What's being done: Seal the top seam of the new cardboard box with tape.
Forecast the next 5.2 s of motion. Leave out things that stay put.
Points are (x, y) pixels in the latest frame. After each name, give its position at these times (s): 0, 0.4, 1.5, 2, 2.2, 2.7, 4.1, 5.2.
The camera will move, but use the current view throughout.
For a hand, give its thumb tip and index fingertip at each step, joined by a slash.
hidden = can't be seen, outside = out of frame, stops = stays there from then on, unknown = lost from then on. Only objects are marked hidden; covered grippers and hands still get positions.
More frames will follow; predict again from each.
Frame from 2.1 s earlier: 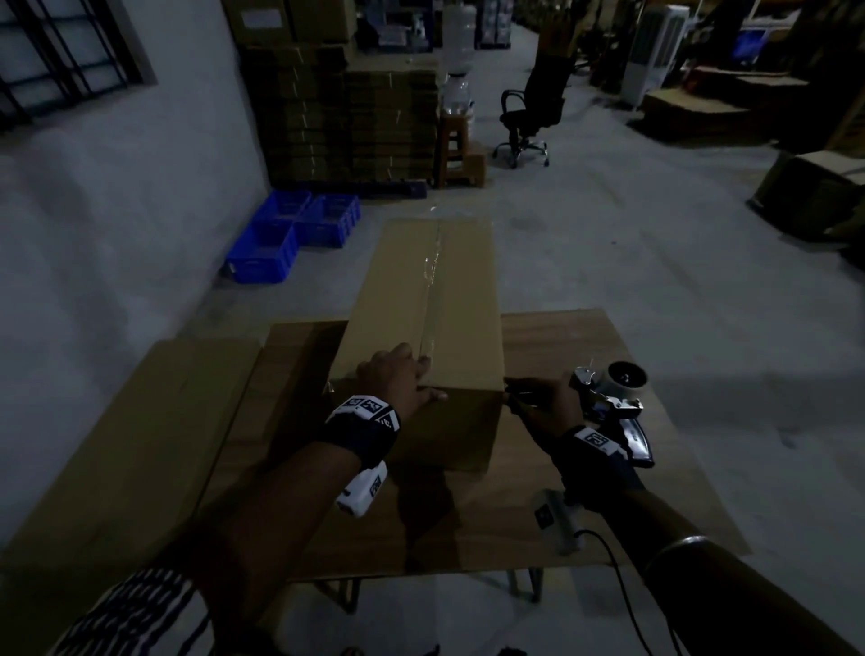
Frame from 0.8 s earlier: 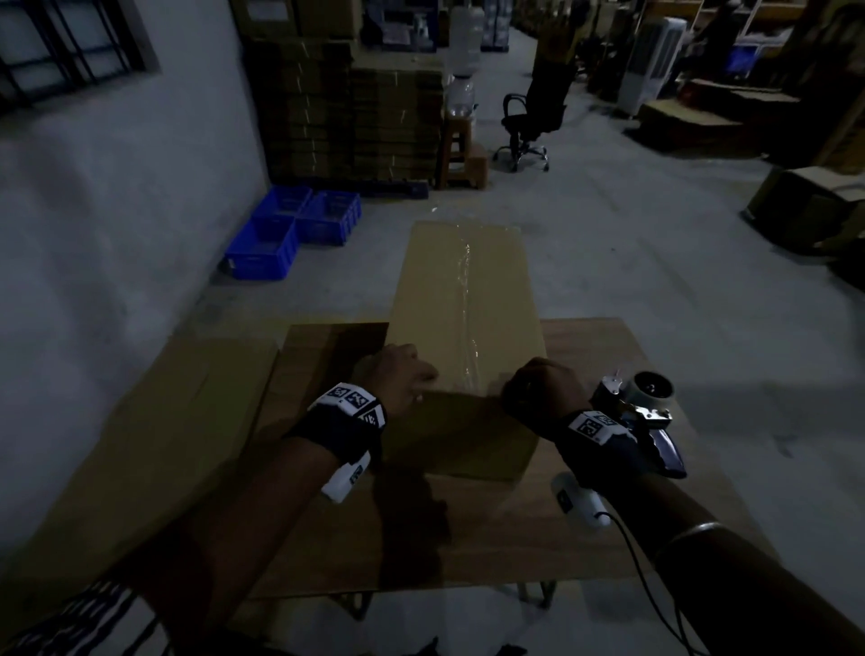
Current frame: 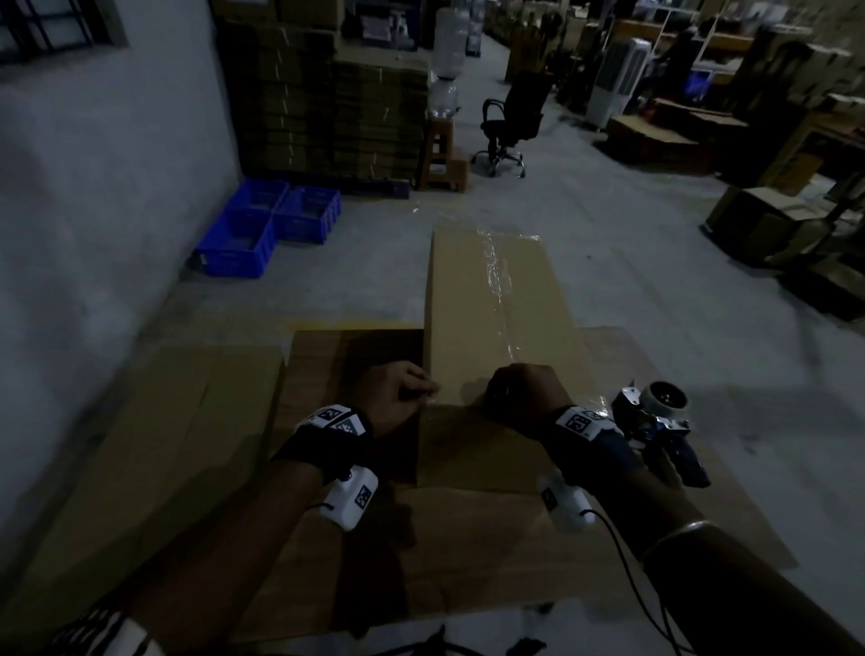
taped cardboard box: (500, 338) (499, 336) (504, 339) (509, 340) (513, 341) (517, 341) (522, 342) (509, 338)
left hand: (433, 401)/(438, 387) (438, 412)/(442, 380) (412, 409)/(415, 394) (429, 412)/(428, 398) (434, 411)/(428, 403) (433, 420)/(432, 422) (433, 389)/(416, 417) (473, 356)/(430, 368)
right hand: (483, 403)/(488, 399) (483, 410)/(493, 401) (483, 409)/(496, 398) (486, 411)/(493, 401) (487, 413)/(494, 402) (486, 412)/(494, 402) (491, 416)/(492, 397) (548, 374)/(570, 395)

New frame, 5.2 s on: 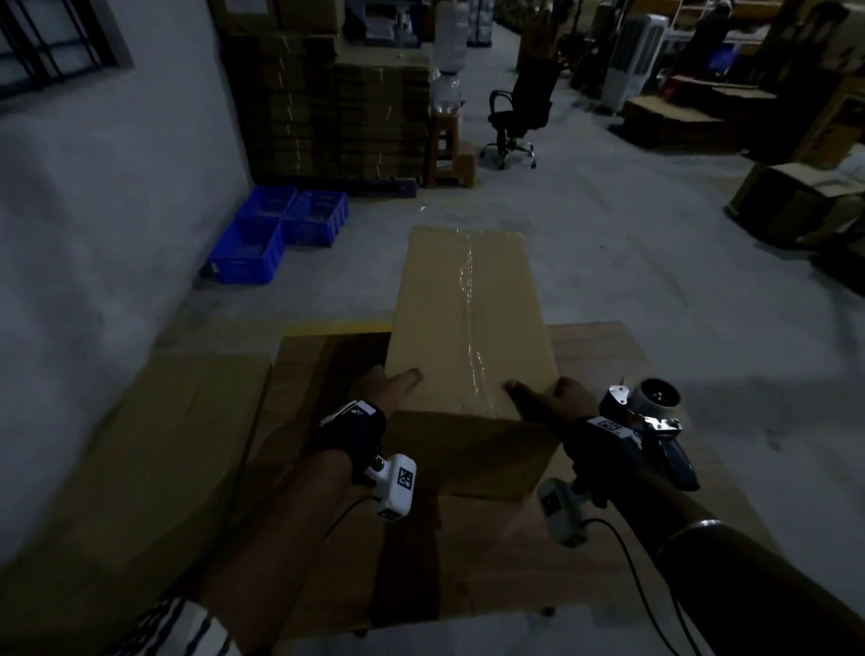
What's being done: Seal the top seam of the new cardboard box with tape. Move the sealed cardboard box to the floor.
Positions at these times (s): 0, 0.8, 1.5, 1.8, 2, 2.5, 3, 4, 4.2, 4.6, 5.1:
taped cardboard box: (469, 341) (616, 306) outside outside outside (799, 385) (721, 413) (694, 433) (694, 433) (715, 426) (715, 426)
left hand: (429, 362)/(395, 373) (562, 325)/(522, 324) outside/(812, 357) outside/(812, 357) outside/(802, 360) (802, 396)/(748, 402) (717, 446)/(696, 453) (700, 499)/(679, 497) (698, 500)/(674, 497) (741, 479)/(708, 474) (784, 453)/(746, 444)
right hand: (507, 378)/(535, 398) (674, 363)/(714, 404) outside outside outside (863, 401)/outside (774, 440)/(780, 452) (755, 503)/(763, 499) (757, 505)/(766, 501) (780, 482)/(781, 469) (820, 453)/(804, 446)

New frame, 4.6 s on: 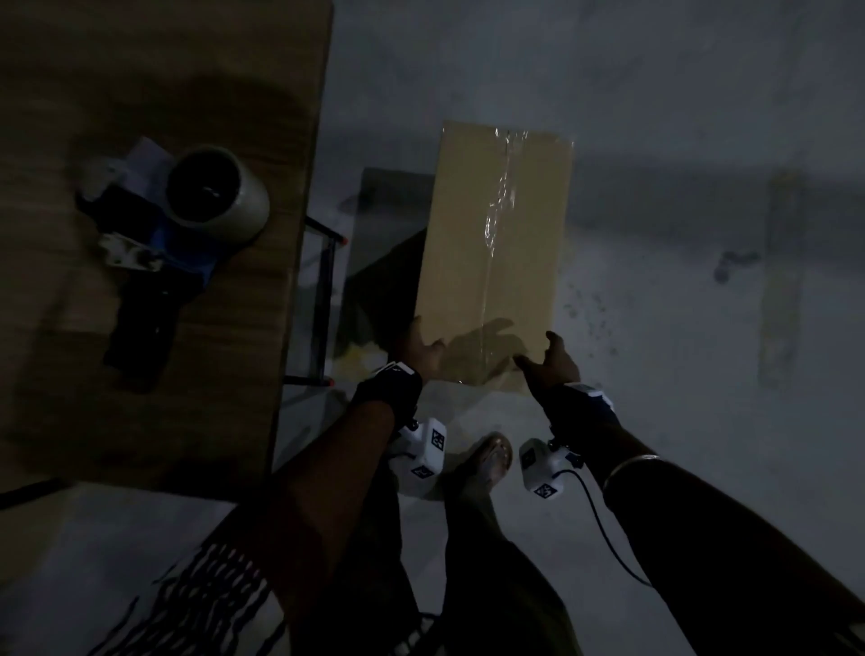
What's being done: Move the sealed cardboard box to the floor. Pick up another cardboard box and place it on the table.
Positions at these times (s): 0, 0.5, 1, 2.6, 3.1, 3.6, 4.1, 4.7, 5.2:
left hand: (445, 338)/(422, 319) (363, 345)/(341, 312) outside outside unknown
right hand: (514, 352)/(551, 331) (423, 361)/(446, 335) outside outside unknown

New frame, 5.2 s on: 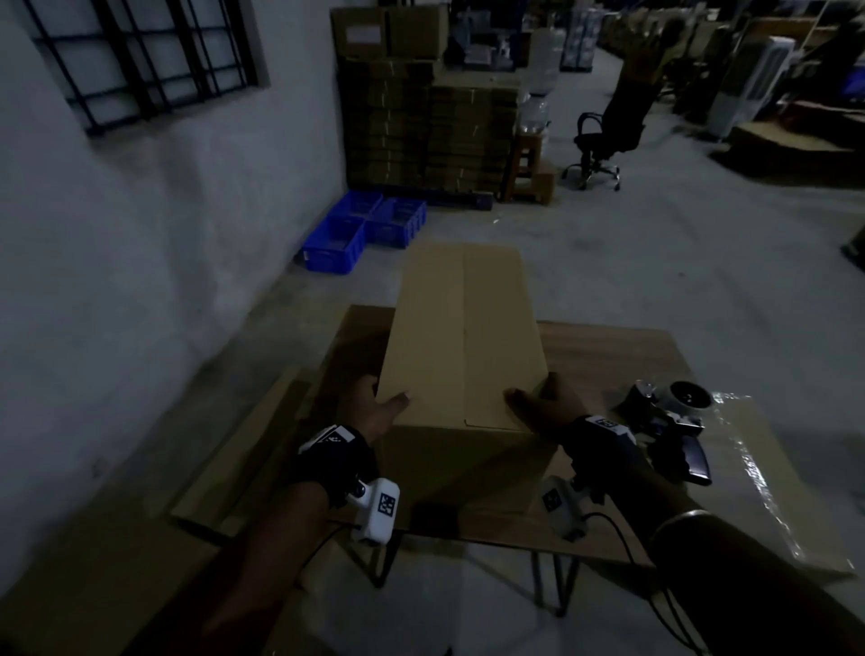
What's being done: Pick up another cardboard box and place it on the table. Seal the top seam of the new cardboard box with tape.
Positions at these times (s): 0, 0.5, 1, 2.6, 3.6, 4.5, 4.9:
plain cardboard box: (462, 361) (479, 360) (481, 360) (489, 351) (482, 375) (512, 373) (508, 345)
handheld tape dispenser: (672, 422) (672, 422) (669, 409) (648, 376) (529, 268) (552, 267) (541, 243)
left hand: (411, 392)/(390, 387) (415, 385)/(390, 368) (524, 344)/(511, 330) (562, 288)/(545, 292) (422, 330)/(411, 333) (470, 259)/(463, 270) (480, 198)/(482, 222)
right hand: (506, 391)/(534, 383) (510, 387)/(544, 381) (613, 387)/(613, 406) (673, 367)/(669, 385) (535, 242)/(512, 296) (574, 234)/(542, 294) (534, 199)/(500, 253)

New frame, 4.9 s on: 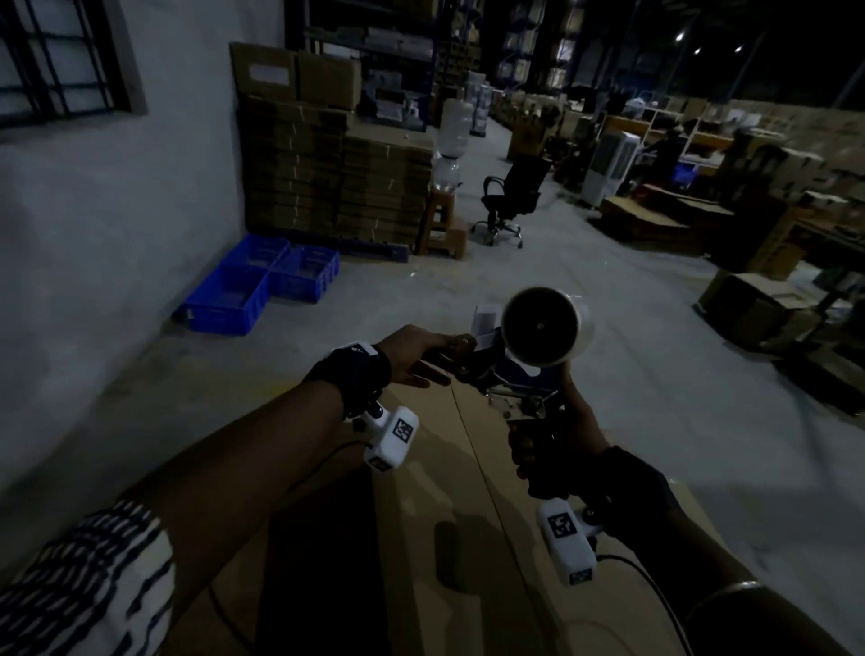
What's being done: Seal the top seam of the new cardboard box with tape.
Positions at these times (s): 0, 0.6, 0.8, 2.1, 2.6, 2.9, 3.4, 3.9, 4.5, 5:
plain cardboard box: (487, 514) (487, 514) (487, 514) (469, 502) (467, 505) (468, 504) (476, 514) (484, 529) (487, 537) (490, 540)
handheld tape dispenser: (524, 376) (502, 366) (505, 367) (493, 382) (488, 386) (488, 387) (494, 402) (506, 432) (507, 445) (504, 448)
left hand: (462, 335)/(461, 361) (430, 356)/(443, 357) (439, 342)/(449, 359) (456, 362)/(440, 368) (438, 370)/(429, 372) (449, 365)/(438, 369) (450, 373)/(430, 370) (450, 377)/(428, 369) (450, 376)/(448, 361) (457, 408)/(449, 404)
right hand: (555, 365)/(497, 420) (535, 351)/(483, 409) (537, 355)/(484, 406) (521, 377)/(479, 385) (515, 377)/(473, 389) (515, 381)/(479, 386) (520, 388)/(477, 400) (539, 426)/(507, 425) (539, 436)/(497, 438) (538, 436)/(495, 451)

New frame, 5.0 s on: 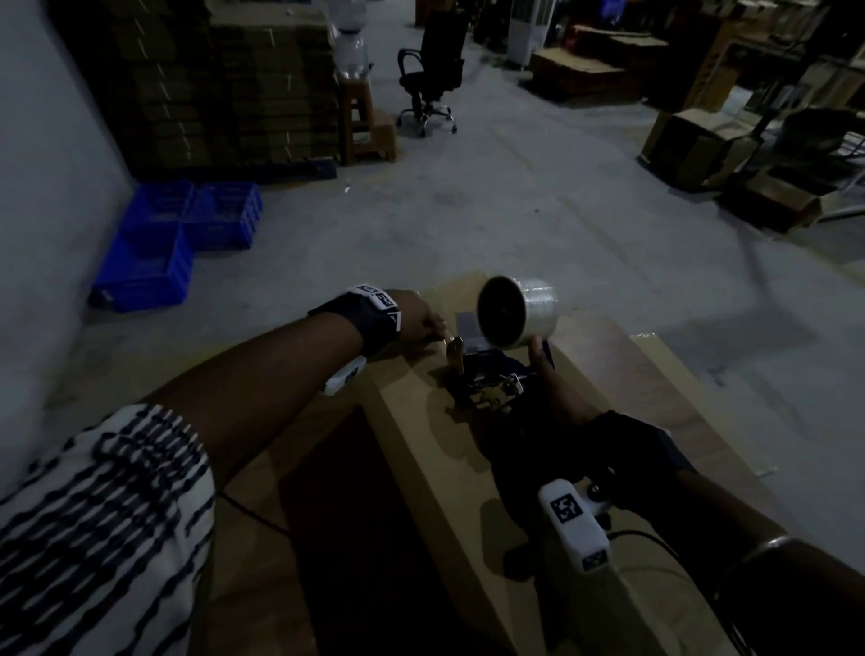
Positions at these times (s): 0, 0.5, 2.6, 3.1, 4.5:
plain cardboard box: (500, 446) (506, 456) (513, 448) (506, 443) (522, 461)
handheld tape dispenser: (500, 363) (508, 372) (556, 404) (603, 442) (620, 459)
left hand: (437, 331)/(427, 328) (437, 332)/(430, 325) (467, 378)/(476, 356) (463, 375)/(484, 353) (535, 447)/(533, 391)
right hand: (534, 341)/(490, 367) (545, 353)/(506, 380) (596, 380)/(565, 388) (651, 432)/(606, 462) (670, 450)/(626, 472)

